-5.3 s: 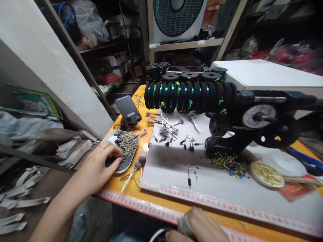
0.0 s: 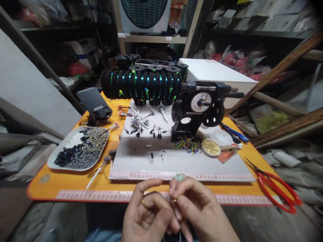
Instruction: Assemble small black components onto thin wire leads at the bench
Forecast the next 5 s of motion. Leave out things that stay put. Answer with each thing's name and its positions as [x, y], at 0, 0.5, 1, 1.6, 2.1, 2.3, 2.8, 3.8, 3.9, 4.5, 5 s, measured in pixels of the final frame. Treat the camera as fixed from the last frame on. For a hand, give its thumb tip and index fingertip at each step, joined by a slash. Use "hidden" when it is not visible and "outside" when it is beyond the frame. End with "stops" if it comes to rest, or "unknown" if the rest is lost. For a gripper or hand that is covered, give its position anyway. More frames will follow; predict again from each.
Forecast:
thin wire lead with black component: [152, 156] [153, 156] [152, 156] [152, 159] [152, 172] [150, 173] [156, 174] [161, 169] [158, 172] [161, 172] [156, 174]
right hand: [176, 198]/[174, 201] [174, 202]/[171, 205] [173, 227]/[171, 224] [180, 228]/[172, 237] [164, 214]/[173, 202] [163, 219]/[175, 205] [159, 222]/[176, 205] [175, 202]/[174, 208] [179, 202]/[177, 211] [190, 188]/[191, 188] [179, 191]/[186, 178]

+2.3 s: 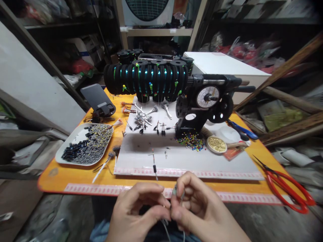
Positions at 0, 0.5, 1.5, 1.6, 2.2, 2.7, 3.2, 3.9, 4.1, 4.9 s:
thin wire lead with black component: [154, 169] [160, 170] [166, 165] [163, 169] [166, 169] [161, 170] [151, 169] [154, 167] [151, 166] [151, 169]
left hand: [171, 207]/[162, 193] [170, 218]/[169, 196] [157, 197]/[150, 184] unknown
right hand: [168, 214]/[179, 202] [164, 217]/[180, 201] [180, 199]/[178, 204] [184, 198]/[182, 207] [196, 185]/[197, 185] [184, 188]/[191, 175] [187, 189]/[181, 197] [183, 189]/[174, 191] [189, 187]/[177, 190] [187, 187]/[183, 193]

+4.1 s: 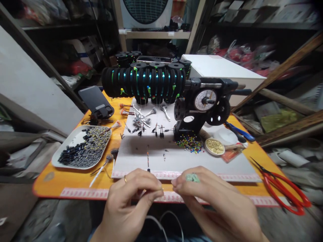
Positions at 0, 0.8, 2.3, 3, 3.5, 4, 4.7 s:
thin wire lead with black component: [149, 170] [149, 173] [151, 172] [151, 173] [152, 173] [152, 171] [155, 166]
left hand: [156, 187]/[162, 195] [155, 193]/[165, 200] [158, 187]/[165, 196] [159, 190]/[166, 200] [157, 193]/[168, 201] [159, 188]/[166, 195] [163, 182]/[168, 191]
right hand: [187, 191]/[175, 195] [185, 191]/[181, 197] [188, 185]/[185, 190] [186, 182]/[186, 180] [176, 190]/[167, 196] [191, 188]/[187, 193] [180, 189]/[172, 192]

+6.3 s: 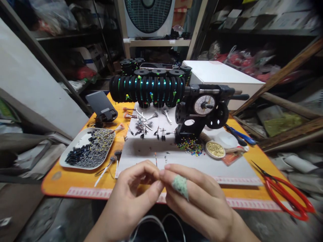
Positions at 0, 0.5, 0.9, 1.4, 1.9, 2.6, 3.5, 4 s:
thin wire lead with black component: [156, 165] [157, 165] [160, 168] [159, 168] [156, 163] [156, 165] [160, 168] [164, 161]
left hand: [163, 178]/[164, 186] [162, 182]/[171, 185] [159, 182]/[162, 185] [162, 181]/[165, 184] [160, 186]/[165, 176] [165, 184]/[169, 188] [166, 184]/[169, 187] [157, 186]/[171, 181]
right hand: [169, 193]/[165, 198] [176, 182]/[171, 189] [172, 182]/[164, 183] [175, 182]/[167, 180] [175, 180]/[173, 183] [170, 183]/[167, 188] [180, 187]/[173, 187] [179, 184]/[177, 187]

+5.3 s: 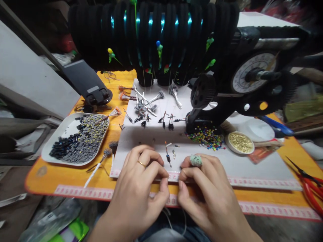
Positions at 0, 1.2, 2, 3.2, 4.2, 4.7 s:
thin wire lead with black component: [168, 158] [182, 159] [180, 165] [165, 175] [171, 183] [173, 184]
left hand: [160, 177]/[167, 180] [160, 175]/[167, 180] [171, 211]/[185, 226] [200, 212]/[208, 222] [193, 194]/[202, 198] [194, 197]/[202, 201]
right hand: [185, 179]/[182, 183] [198, 181]/[197, 182] [203, 200]/[205, 207] outside/[181, 235] unknown

